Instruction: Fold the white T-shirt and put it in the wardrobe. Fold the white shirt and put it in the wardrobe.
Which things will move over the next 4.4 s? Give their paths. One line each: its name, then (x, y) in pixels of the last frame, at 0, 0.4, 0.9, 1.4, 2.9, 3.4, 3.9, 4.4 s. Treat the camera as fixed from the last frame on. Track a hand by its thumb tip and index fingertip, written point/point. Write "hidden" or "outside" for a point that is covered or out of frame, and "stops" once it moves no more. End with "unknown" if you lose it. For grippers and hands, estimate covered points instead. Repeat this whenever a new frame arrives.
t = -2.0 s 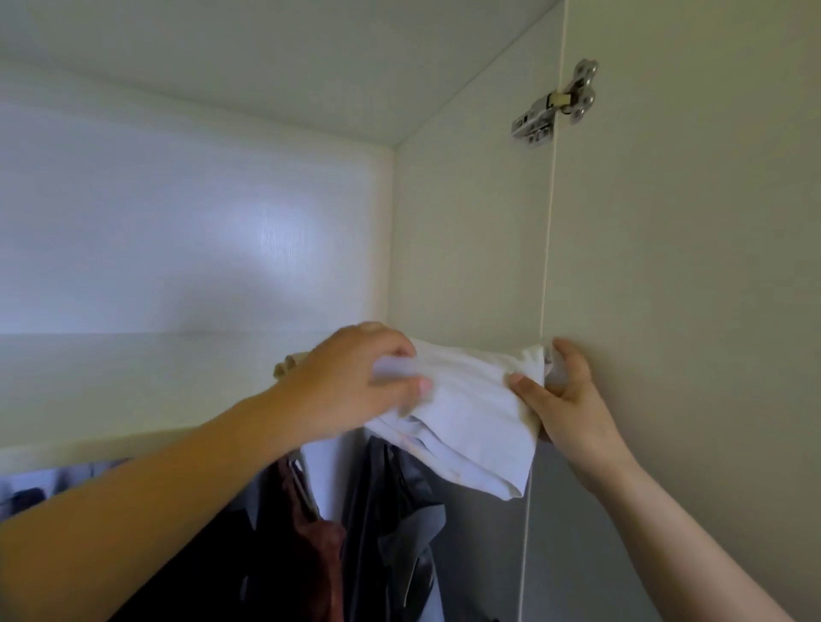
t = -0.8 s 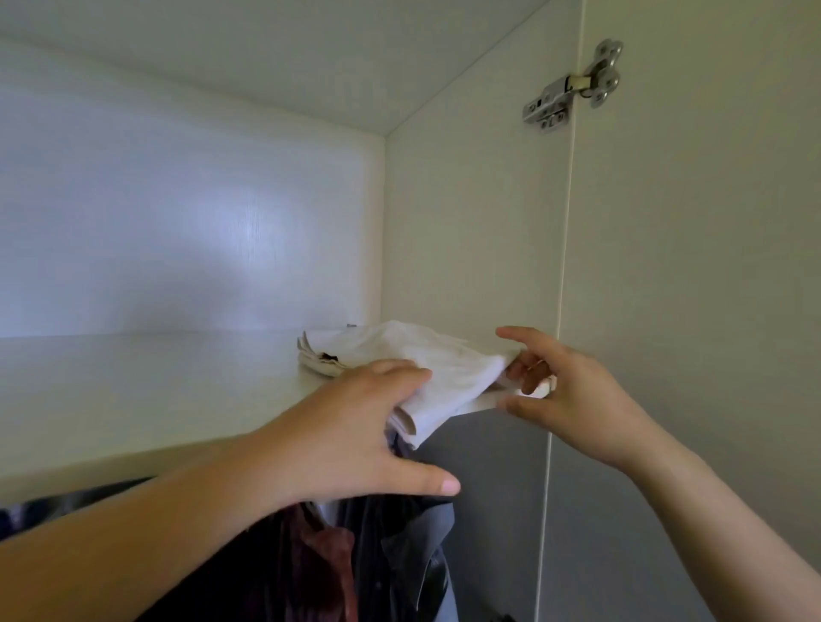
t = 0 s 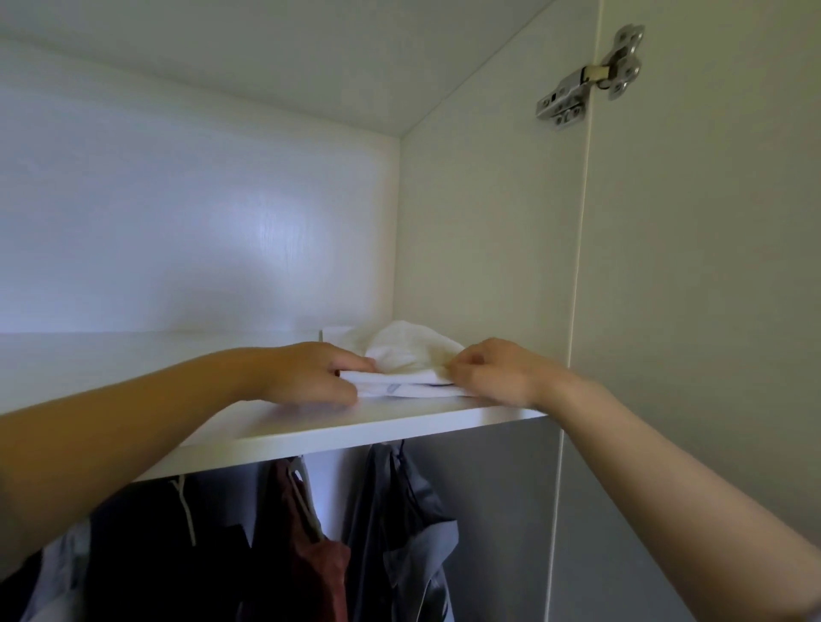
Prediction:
folded white T-shirt: (405, 359) (379, 351) (369, 340) (360, 330) (355, 339) stops
left hand: (364, 404)/(393, 377) (341, 364)/(345, 369) (326, 353)/(319, 352) (322, 361)/(316, 345) (334, 338)/(325, 318) (300, 358)/(300, 321) (157, 596)/(158, 514) unknown
right hand: (447, 364)/(463, 388) (374, 364)/(400, 342) (379, 350)/(397, 335) (372, 339)/(386, 326) (381, 310)/(395, 288) (414, 343)/(426, 310) (331, 474)/(331, 410) unknown

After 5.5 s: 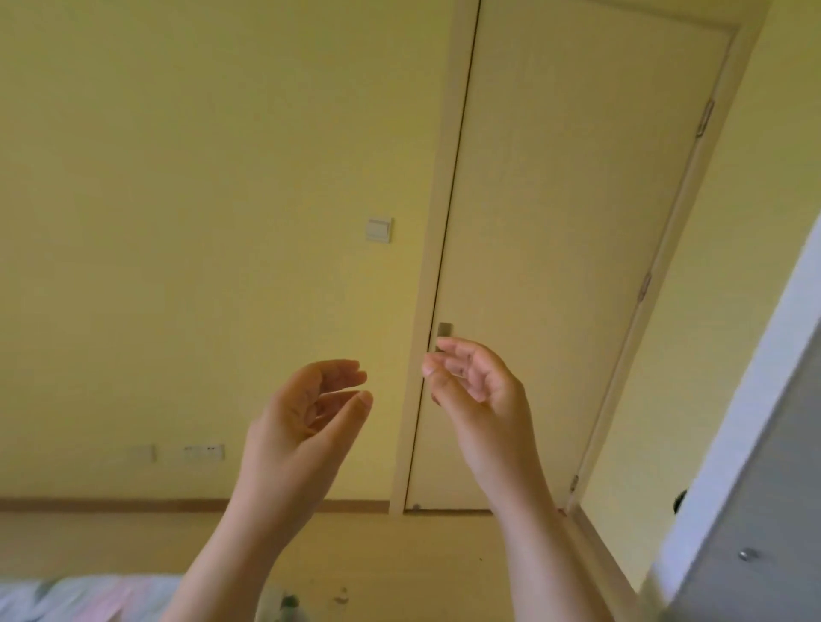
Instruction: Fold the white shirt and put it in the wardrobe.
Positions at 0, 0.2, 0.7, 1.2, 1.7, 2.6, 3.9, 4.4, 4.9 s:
left hand: (367, 399)/(364, 368) (340, 358)/(333, 338) (327, 309)/(326, 298) (345, 290)/(344, 281) (278, 280)/(275, 272) (134, 299)/(122, 296) outside outside outside
right hand: (426, 367)/(435, 343) (388, 344)/(394, 328) (363, 308)/(369, 299) (366, 287)/(367, 282) (300, 276)/(299, 271) (144, 287)/(136, 285) outside outside outside

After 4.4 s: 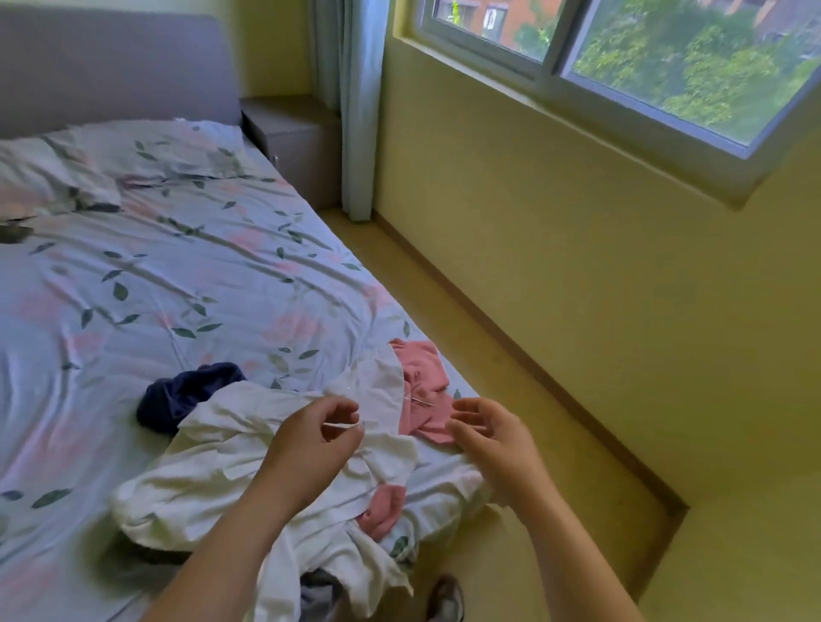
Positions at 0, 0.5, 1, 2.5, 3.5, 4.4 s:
white button-up shirt: (231, 475) (231, 475) (231, 475) (292, 434) (369, 241) (409, 208)
left hand: (362, 425)/(364, 408) (357, 386)/(354, 376) (286, 462)/(268, 461) (212, 404)/(224, 397) (327, 30)/(336, 53) (328, 114)/(312, 151)
right hand: (446, 420)/(451, 402) (421, 344)/(415, 335) (348, 396)/(340, 392) (346, 329)/(340, 337) (372, 82)/(387, 121) outside/(453, 21)

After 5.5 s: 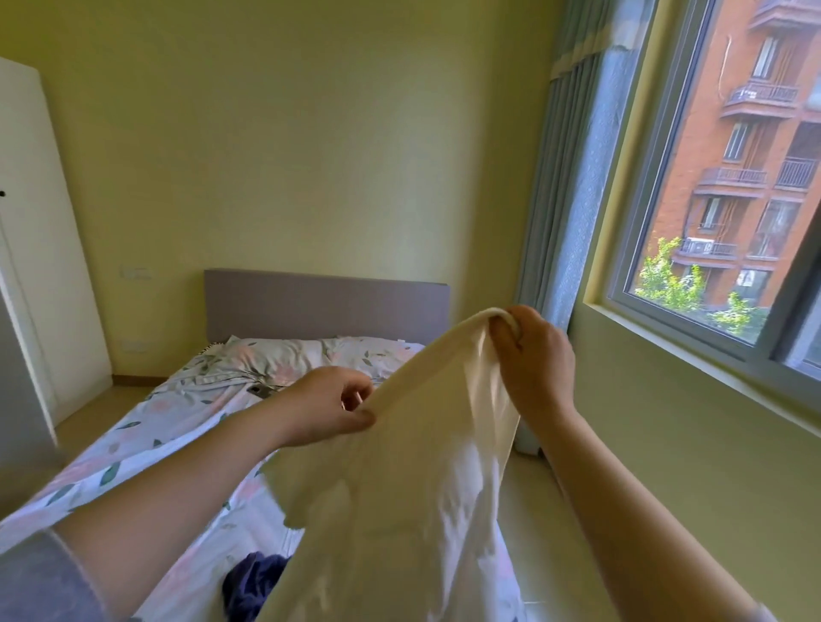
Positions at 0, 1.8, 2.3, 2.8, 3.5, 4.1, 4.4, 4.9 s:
white button-up shirt: (410, 494) hidden outside outside outside outside outside outside

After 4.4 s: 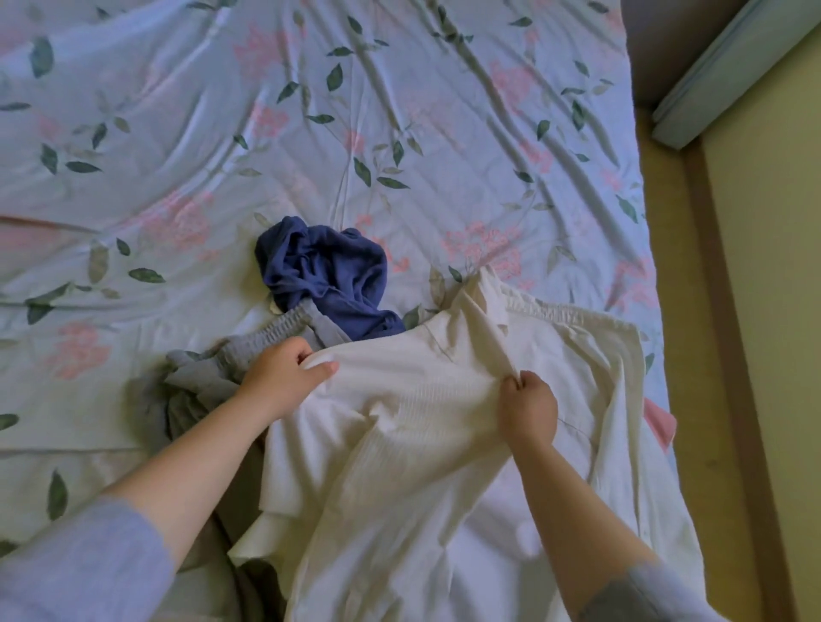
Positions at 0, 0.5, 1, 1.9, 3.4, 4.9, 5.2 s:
white button-up shirt: (462, 455) (454, 473) (498, 537) (472, 508) outside (320, 501) (306, 467)
left hand: (333, 361)/(306, 371) (316, 480)/(296, 475) (260, 452)/(250, 461) (304, 544)/(298, 481) outside (59, 545)/(63, 545) (94, 494)/(69, 524)
right hand: (515, 378)/(509, 395) (421, 477)/(424, 481) (597, 484)/(581, 496) (368, 520)/(405, 447) outside (312, 328)/(303, 329) (287, 309)/(283, 306)

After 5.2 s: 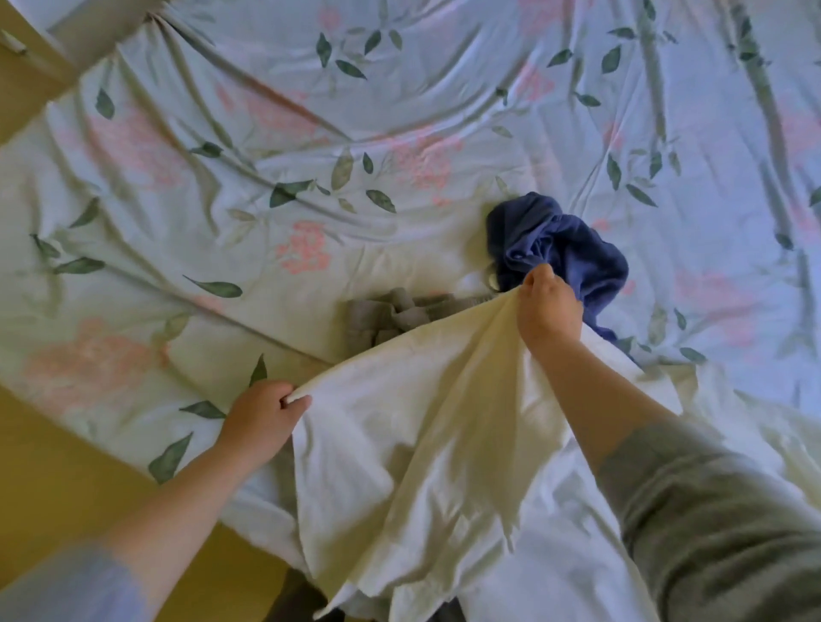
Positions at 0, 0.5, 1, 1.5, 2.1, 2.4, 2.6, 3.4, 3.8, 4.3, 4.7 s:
white button-up shirt: (532, 468) (555, 487) (604, 458) (604, 392) (593, 364) (570, 383) (603, 369) (582, 392) (582, 414) (575, 445) (565, 454)
left hand: (305, 397)/(285, 418) (446, 417)/(432, 387) (524, 349)/(509, 354) (521, 285)/(473, 246) (444, 337)/(433, 335) (423, 376)/(413, 368) (425, 376)/(402, 384) (380, 403)/(375, 398) (371, 412)/(361, 415) (290, 371)/(291, 367) (331, 413)/(311, 417)
right hand: (537, 294)/(530, 289) (568, 391)/(614, 372) (628, 349)/(649, 330) (595, 295)/(593, 305) (534, 139)/(520, 121) (551, 272)/(554, 274) (504, 293)/(534, 298) (508, 338)/(516, 354) (528, 390)/(525, 392) (478, 504)/(481, 498) (478, 525)/(479, 521)

